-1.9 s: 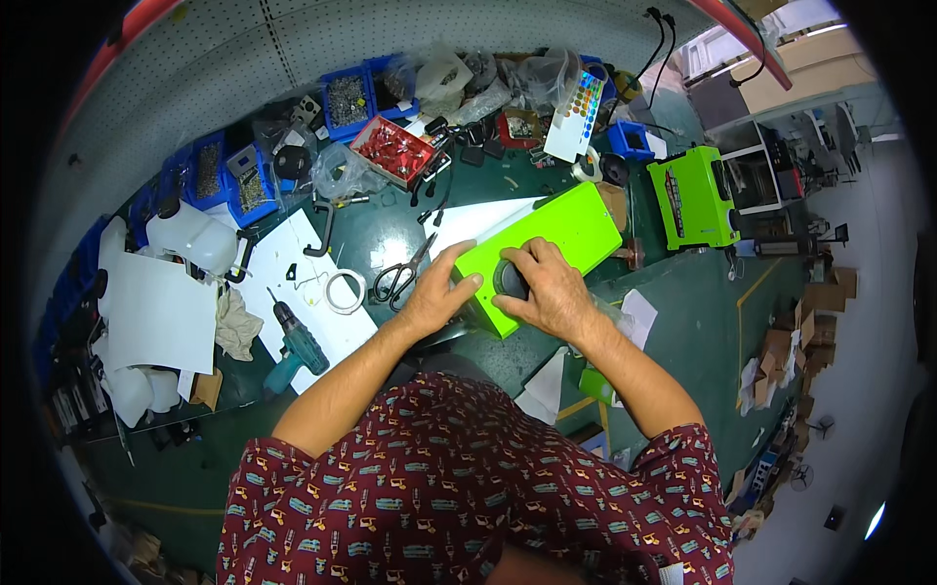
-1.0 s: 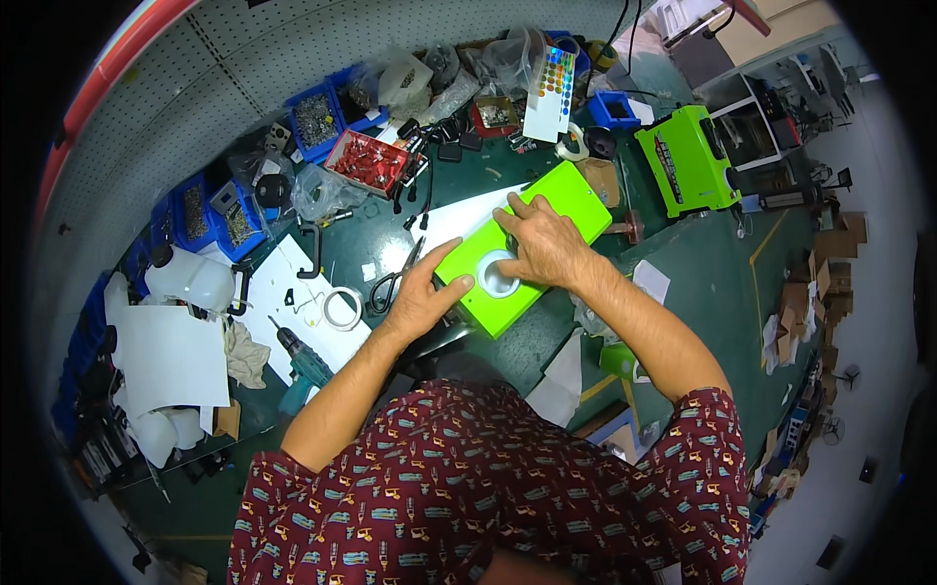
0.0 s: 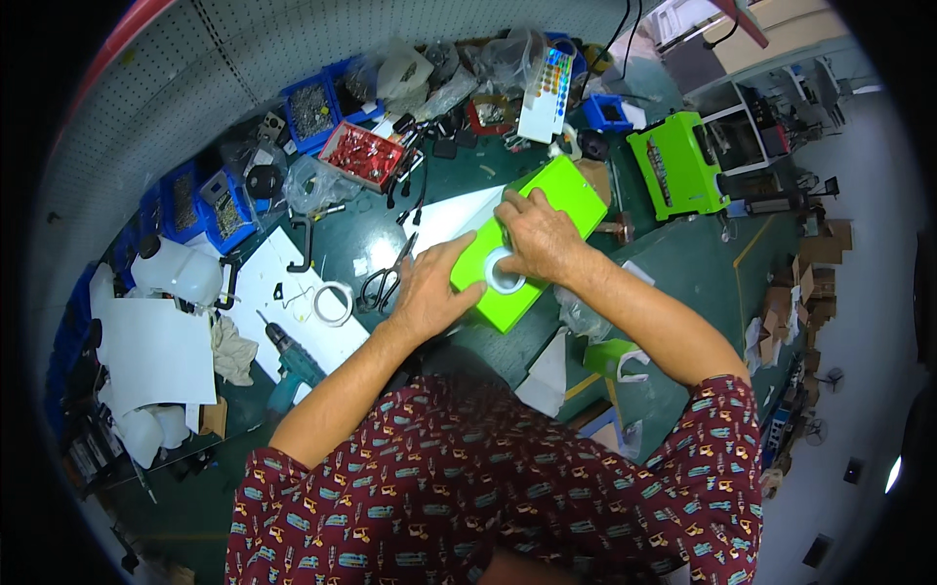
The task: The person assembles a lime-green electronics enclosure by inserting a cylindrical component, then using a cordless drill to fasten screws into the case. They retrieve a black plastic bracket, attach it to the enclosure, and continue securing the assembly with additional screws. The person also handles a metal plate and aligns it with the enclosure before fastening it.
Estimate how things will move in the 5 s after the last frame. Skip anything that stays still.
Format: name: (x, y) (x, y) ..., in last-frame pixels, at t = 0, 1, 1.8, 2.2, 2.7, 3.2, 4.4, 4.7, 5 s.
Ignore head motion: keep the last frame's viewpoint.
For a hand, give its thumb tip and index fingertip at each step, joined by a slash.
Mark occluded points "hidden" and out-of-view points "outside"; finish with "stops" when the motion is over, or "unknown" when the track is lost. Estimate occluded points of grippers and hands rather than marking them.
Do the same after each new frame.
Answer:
lime-green metal enclosure with round opening: (527, 243) (496, 258) (492, 248) (497, 249) (498, 251) (503, 258) (521, 221) (538, 228) (537, 241)
round black cap: hidden (544, 170) (498, 154) (474, 147) (449, 157) stops
left hand: (477, 288)/(467, 236) (482, 240)/(452, 210) (460, 221)/(465, 204) (487, 281)/(469, 257) (493, 306)/(473, 262) (497, 305)/(470, 261) (427, 287)/(429, 276) (434, 263)/(446, 265) (444, 268)/(458, 274)
right hand: (509, 262)/(505, 213) (541, 162)/(539, 162) (531, 168)/(530, 142) (490, 162)/(481, 130) (529, 291)/(483, 216) (525, 296)/(478, 221) (496, 284)/(468, 240) (498, 279)/(485, 232) (496, 281)/(494, 236)

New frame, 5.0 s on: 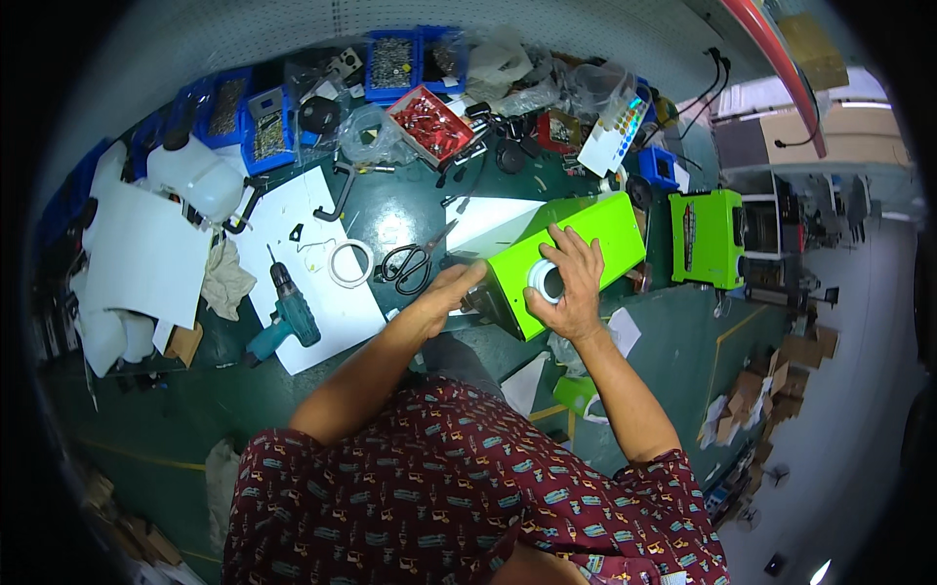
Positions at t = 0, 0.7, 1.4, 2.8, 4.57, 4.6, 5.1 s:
teal cordless drill: (294, 310) (294, 310) (294, 310) (216, 350) (343, 331) (342, 330) (320, 278)
left hand: (483, 263)/(487, 273) (473, 270)/(471, 271) (468, 264)/(469, 265) (232, 371)/(225, 362) (334, 350)/(335, 336) (333, 350)/(333, 336) (300, 312)/(313, 292)
right hand: (531, 291)/(544, 249) (512, 285)/(532, 243) (509, 282)/(529, 243) (283, 254)/(286, 253) (465, 319)/(459, 303) (465, 316)/(458, 300) (483, 315)/(477, 296)

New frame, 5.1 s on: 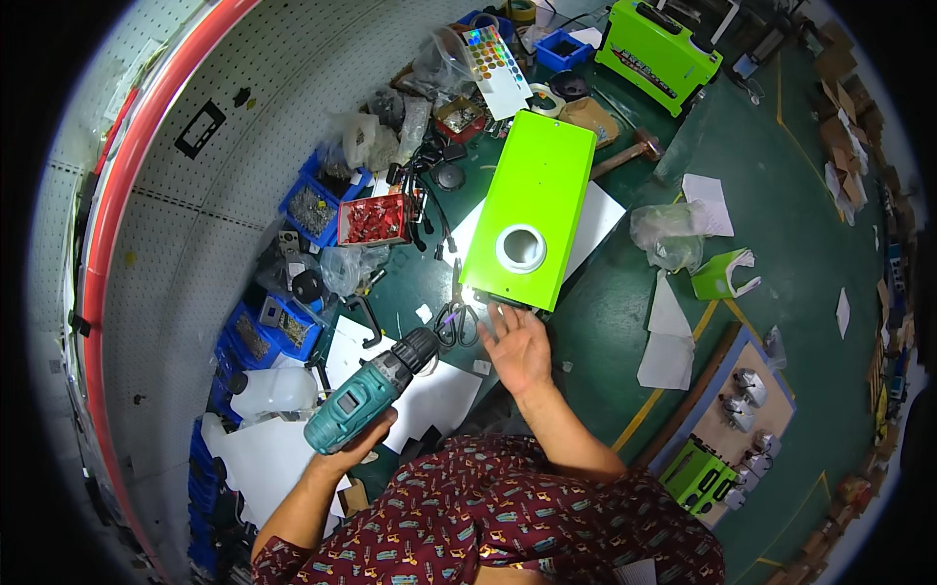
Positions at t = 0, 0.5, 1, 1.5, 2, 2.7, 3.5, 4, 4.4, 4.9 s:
teal cordless drill: (363, 398) (374, 354) (395, 335) (399, 325) (504, 263) (548, 244) (546, 242) (547, 241) (538, 251) (523, 237)
left hand: (389, 424)/(386, 404) (393, 394)/(386, 374) (402, 381)/(399, 364) (397, 376)/(395, 356) (428, 321)/(430, 291) (460, 296)/(469, 272) (462, 295)/(481, 256) (459, 293)/(469, 261) (460, 299)/(469, 261) (458, 310)/(468, 267)
right hand: (529, 314)/(516, 302) (516, 308)/(520, 297) (517, 309)/(517, 302) (514, 306)/(519, 299) (503, 302)/(516, 299) (498, 302)/(513, 299) (508, 297)/(511, 292) (505, 292)/(511, 289) (504, 293)/(509, 292) (510, 299)/(514, 294)

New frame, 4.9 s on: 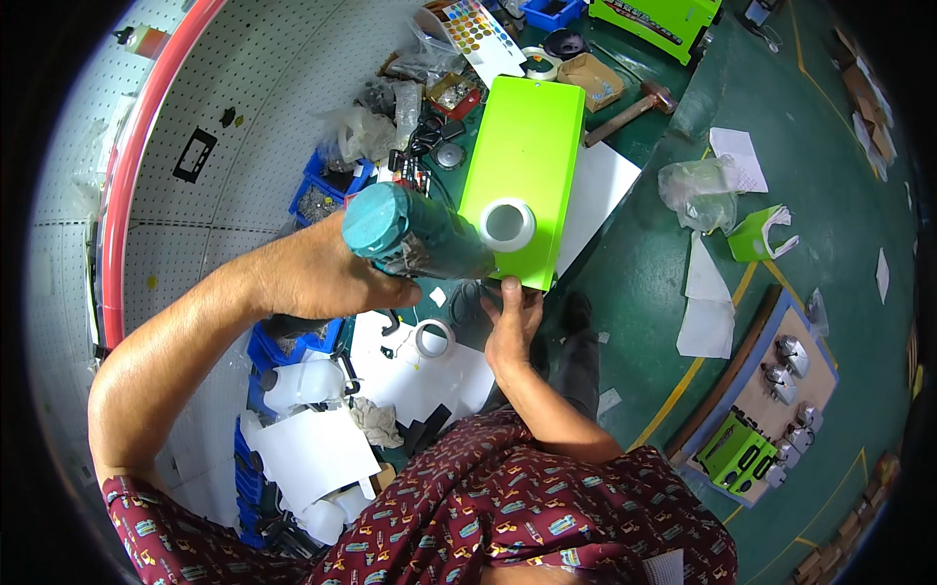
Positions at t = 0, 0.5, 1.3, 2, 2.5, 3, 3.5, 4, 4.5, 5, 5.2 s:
teal cordless drill: (408, 234) (382, 248) (369, 371) (378, 386) (380, 397) (375, 379) (359, 365) (361, 351) (365, 346) stops
left hand: (420, 304)/(436, 255) (397, 310)/(407, 273) (400, 401)/(400, 377) (411, 413)/(409, 387) (407, 418)/(398, 402) (408, 403)/(408, 378) (392, 387)/(392, 366) (394, 378)/(390, 350) (399, 375)/(394, 350) stops
right hand: (510, 279)/(521, 271) (504, 289)/(511, 281) (513, 268)/(524, 261) (504, 317)/(494, 318) (496, 320)/(486, 325) (498, 319)/(488, 311) (528, 287)/(528, 276) (530, 292)/(530, 278) (523, 291)/(530, 271) stops

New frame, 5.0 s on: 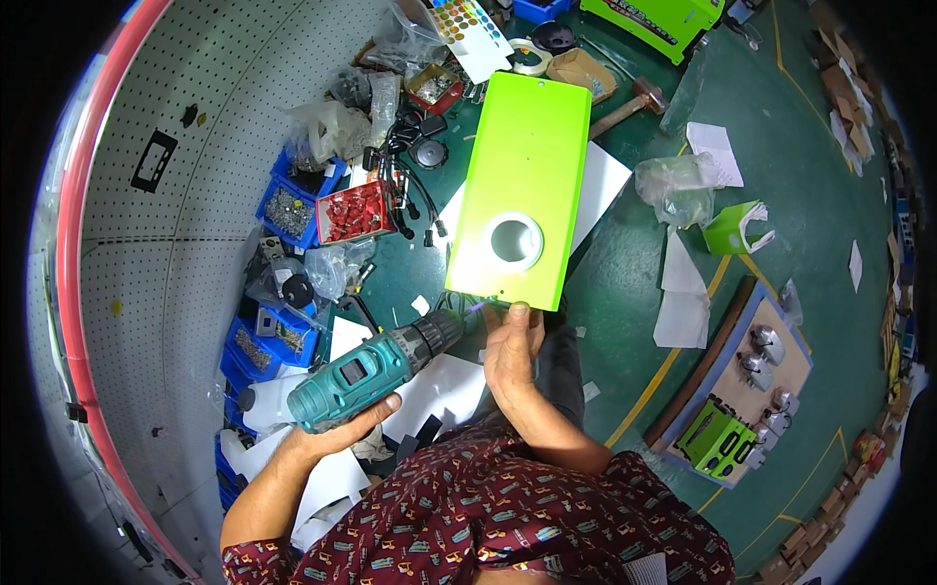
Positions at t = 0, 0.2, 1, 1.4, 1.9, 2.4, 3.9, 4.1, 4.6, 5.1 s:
lime-green metal enclosure with round opening: (521, 190) (522, 189) (521, 191) (521, 188) (526, 190) (526, 187) (486, 258) stops
teal cordless drill: (363, 376) (363, 375) (363, 357) (459, 309) (435, 287) (478, 241) (431, 383) stops
white plastic tank with black cap: (268, 405) (268, 405) hidden hidden hidden hidden (283, 381) (271, 388) (245, 385) (245, 385)
left hand: (400, 405)/(386, 378) (399, 404)/(387, 378) (386, 393)/(381, 375) (391, 349)/(415, 300) (434, 341)/(444, 304) (446, 337)/(446, 301) (320, 380)/(322, 377) (311, 387)/(310, 386) (348, 378)/(316, 378) (331, 469)/(324, 463)
right hand: (519, 306)/(523, 281) (519, 306)/(523, 281) (511, 305)/(519, 280) (498, 297)/(518, 284) (493, 297)/(509, 283) (520, 287)/(518, 279) (530, 369)/(532, 357) (531, 371)/(534, 362) (529, 360)/(531, 355) (504, 369)/(508, 364)

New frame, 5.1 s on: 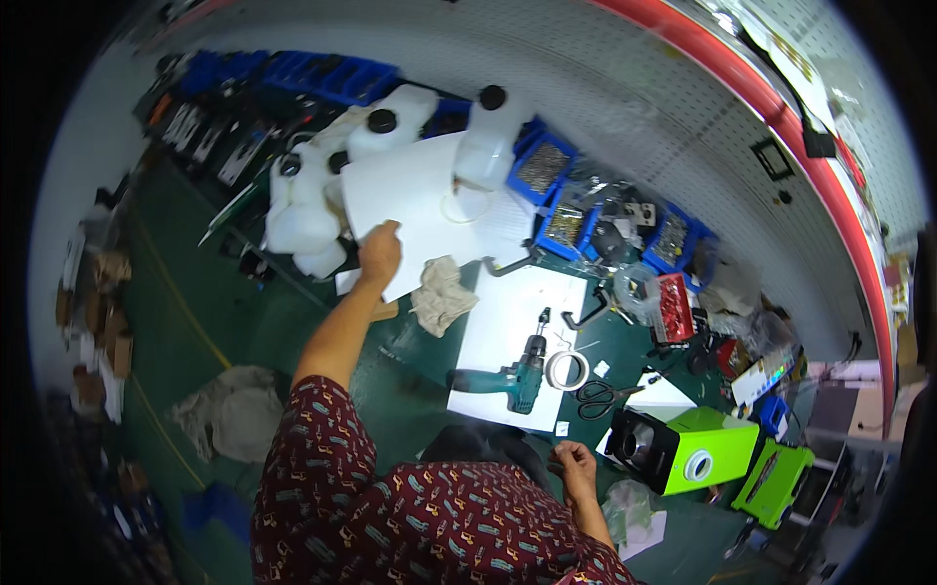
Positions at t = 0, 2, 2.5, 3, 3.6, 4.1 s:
left hand: (393, 238)/(397, 229) (196, 386)/(200, 390) (120, 318)/(122, 319) (140, 356)/(143, 359) (97, 282)/(99, 282) (113, 267)/(115, 266)
right hand: (559, 447)/(560, 448) (173, 265)/(175, 264) (163, 265)/(165, 264) (115, 242)/(116, 243) (123, 248)/(125, 247) (114, 269)/(116, 269)

